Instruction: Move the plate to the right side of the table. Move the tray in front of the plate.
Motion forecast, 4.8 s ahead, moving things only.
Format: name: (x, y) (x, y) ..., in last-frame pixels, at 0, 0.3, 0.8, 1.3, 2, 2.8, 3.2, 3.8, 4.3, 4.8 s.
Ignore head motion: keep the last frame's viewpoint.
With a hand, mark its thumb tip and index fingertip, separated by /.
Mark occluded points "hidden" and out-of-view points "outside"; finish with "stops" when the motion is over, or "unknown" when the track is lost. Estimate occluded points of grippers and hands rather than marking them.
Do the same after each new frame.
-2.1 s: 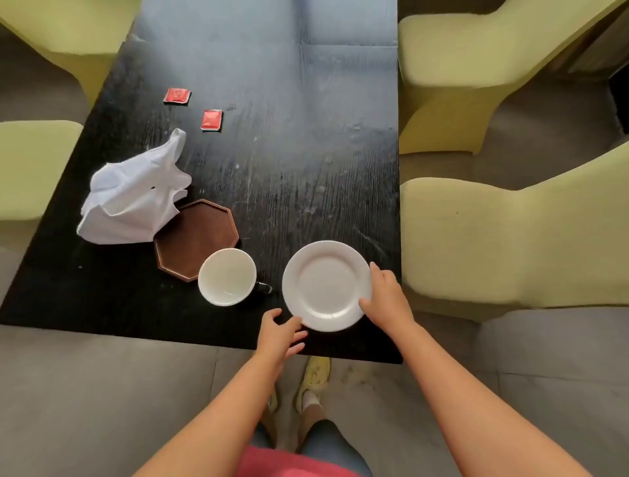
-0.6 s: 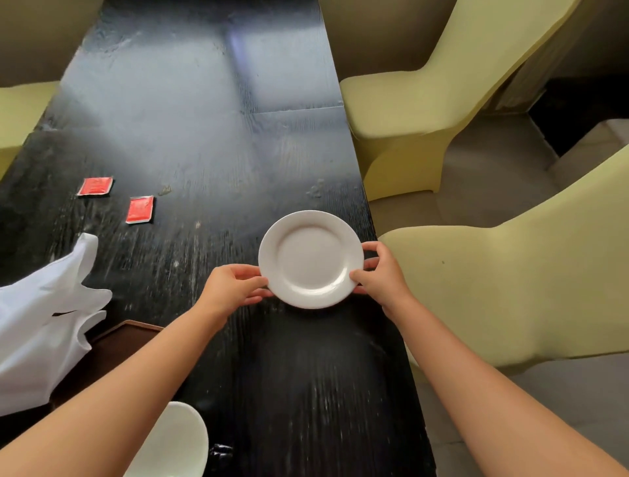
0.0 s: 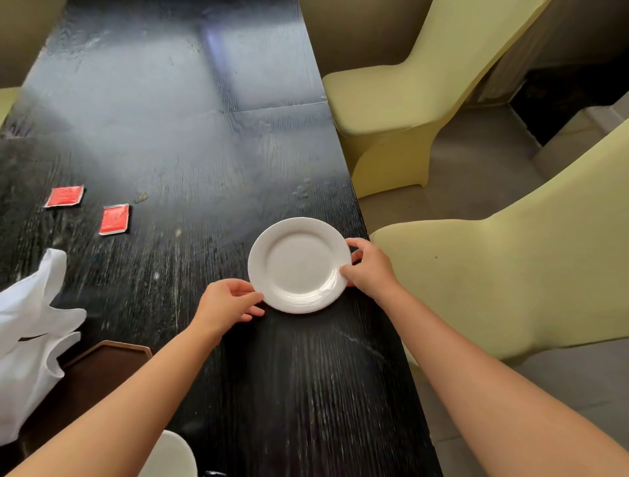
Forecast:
brown octagonal tray: (86, 389) (86, 389) (86, 389) (86, 389) (86, 389) (95, 399) (132, 323) (245, 177) (287, 154) (285, 179)
left hand: (260, 296)/(258, 291) (253, 282)/(249, 258) (246, 276)/(241, 256) (66, 369)/(62, 340) outside (56, 451)/(20, 418) (67, 356)/(51, 340) (189, 198)/(185, 173) (242, 167)/(241, 150) (244, 191)/(245, 176)
right hand: (345, 269)/(339, 247) (352, 266)/(346, 248) (345, 262)/(344, 244) (199, 316)/(201, 288) (123, 376)/(97, 349) (151, 338)/(145, 332) (202, 281)/(182, 272) (306, 173)/(300, 159) (334, 158)/(329, 149) (330, 175)/(325, 173)

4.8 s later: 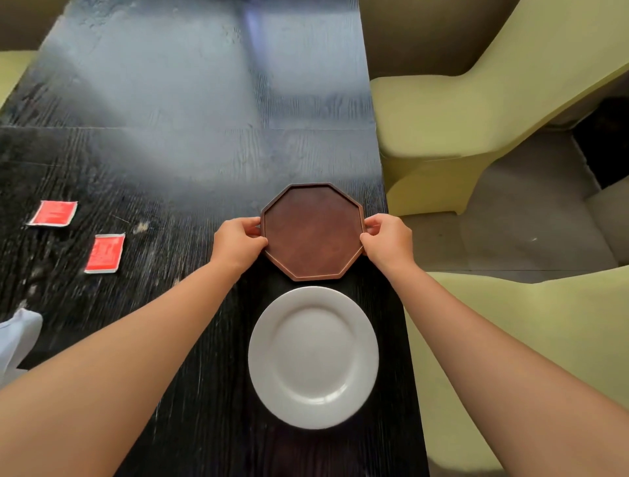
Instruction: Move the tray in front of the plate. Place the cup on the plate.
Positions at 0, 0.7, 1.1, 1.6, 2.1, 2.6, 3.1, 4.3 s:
black and white cup: outside outside outside outside outside outside outside (262, 469)
left hand: (261, 242)/(265, 219) (262, 239)/(262, 217) (256, 238)/(259, 221) (260, 234)/(250, 215) (96, 371)/(89, 330) outside outside outside/(221, 426)
right hand: (369, 236)/(362, 229) (368, 239)/(361, 231) (362, 239)/(357, 232) (357, 234)/(361, 227) (210, 337)/(236, 286) outside outside outside/(321, 444)

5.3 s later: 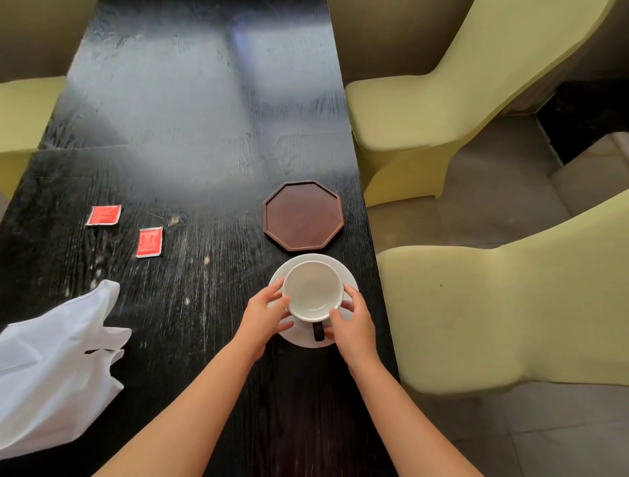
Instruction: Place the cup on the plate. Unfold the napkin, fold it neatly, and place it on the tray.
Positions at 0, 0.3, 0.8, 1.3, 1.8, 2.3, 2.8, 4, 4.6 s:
white cloth napkin: (54, 372) (54, 372) (54, 372) (54, 372) (54, 372) (54, 372) (80, 372) outside outside
left hand: (287, 297)/(287, 274) (291, 305)/(282, 275) (293, 306)/(284, 277) (239, 297)/(231, 287) outside outside (84, 296)/(92, 264) outside unknown
right hand: (331, 304)/(340, 281) (341, 298)/(347, 274) (340, 299)/(341, 275) (292, 285)/(295, 274) (74, 362)/(87, 330) (39, 330)/(59, 301) (111, 312)/(128, 295) outside outside

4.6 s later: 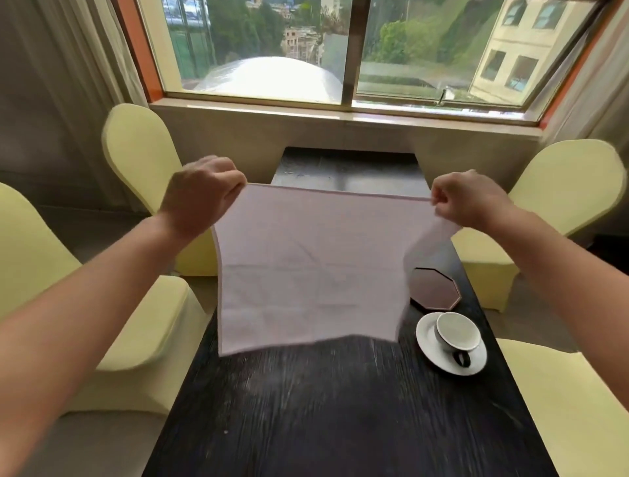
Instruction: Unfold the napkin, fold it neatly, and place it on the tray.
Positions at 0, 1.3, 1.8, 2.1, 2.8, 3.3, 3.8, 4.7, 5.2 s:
white cloth napkin: (316, 266) (314, 398) (314, 400) (315, 400) (315, 399) (317, 398) (316, 399) (317, 401) (314, 408)
left hand: (241, 178)/(235, 187) outside outside/(239, 474) (312, 470)/(314, 435) (250, 443)/(240, 412) (301, 400)/(299, 371) (312, 377)/(313, 353) (263, 364)/(254, 339) outside
right hand: (437, 202)/(433, 203) outside outside (316, 473)/(323, 437) (350, 464)/(371, 431) (358, 398)/(369, 373) (324, 382)/(326, 356) (374, 364)/(386, 345) outside

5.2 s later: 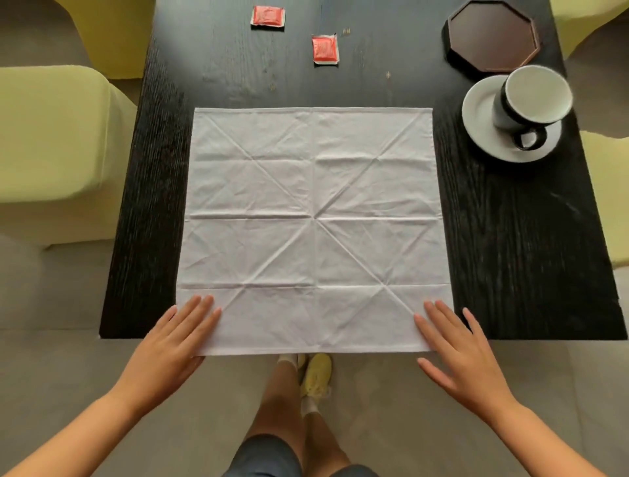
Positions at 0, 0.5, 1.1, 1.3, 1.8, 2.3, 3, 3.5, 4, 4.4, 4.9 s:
white cloth napkin: (313, 219) (313, 222) (312, 183) (313, 179) (314, 177) (313, 170) (314, 173) (313, 166) (316, 224) stops
left hand: (213, 344)/(216, 308) (171, 302)/(178, 294) (168, 141)/(166, 132) (183, 126)/(183, 122) (189, 120)/(190, 124) (192, 105)/(174, 90) (237, 197)/(224, 169) (191, 214)/(185, 214) (181, 264)/(157, 253) (320, 204)/(316, 172) (225, 191)/(201, 160)
right hand: (419, 347)/(417, 310) (460, 292)/(456, 287) (447, 136)/(446, 134) (432, 122)/(431, 122) (425, 115)/(424, 119) (418, 110)/(431, 90) (400, 181)/(421, 151) (438, 209)/(440, 220) (449, 274)/(460, 263) (326, 204)/(330, 170) (420, 188)/(447, 158)

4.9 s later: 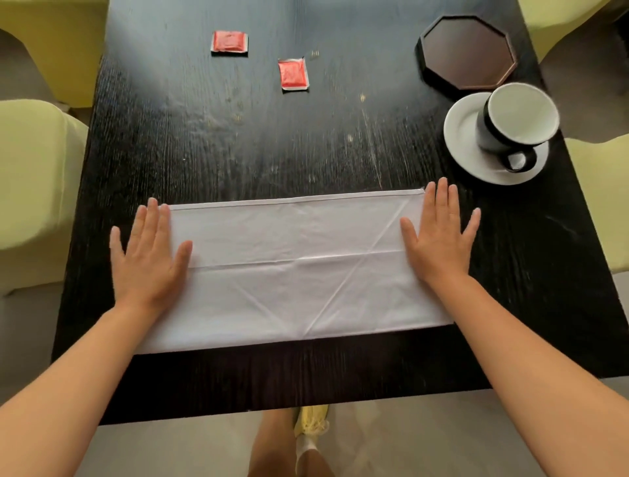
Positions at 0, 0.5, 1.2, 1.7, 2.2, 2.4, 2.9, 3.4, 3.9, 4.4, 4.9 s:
white cloth napkin: (297, 266) (294, 265) (272, 273) (242, 259) (215, 272) (212, 273) (208, 272) (222, 270) (225, 269) (218, 270) (218, 272)
left hand: (187, 239)/(159, 205) (266, 298)/(246, 250) (251, 263)/(230, 234) (237, 192)/(239, 191) (163, 221)/(163, 228) (146, 227)/(154, 233) (122, 216)/(115, 193) (217, 318)/(208, 272) (225, 326)/(211, 270) (262, 289)/(262, 242) (184, 238)/(170, 194)
right hand: (406, 218)/(433, 185) (432, 296)/(449, 287) (384, 267)/(377, 268) (212, 295)/(211, 290) (148, 339)/(144, 337) (146, 346)/(140, 342) (145, 338)/(152, 326) (227, 308)/(240, 271) (250, 238)/(263, 194) (278, 323)/(291, 280) (272, 325)/(286, 278)

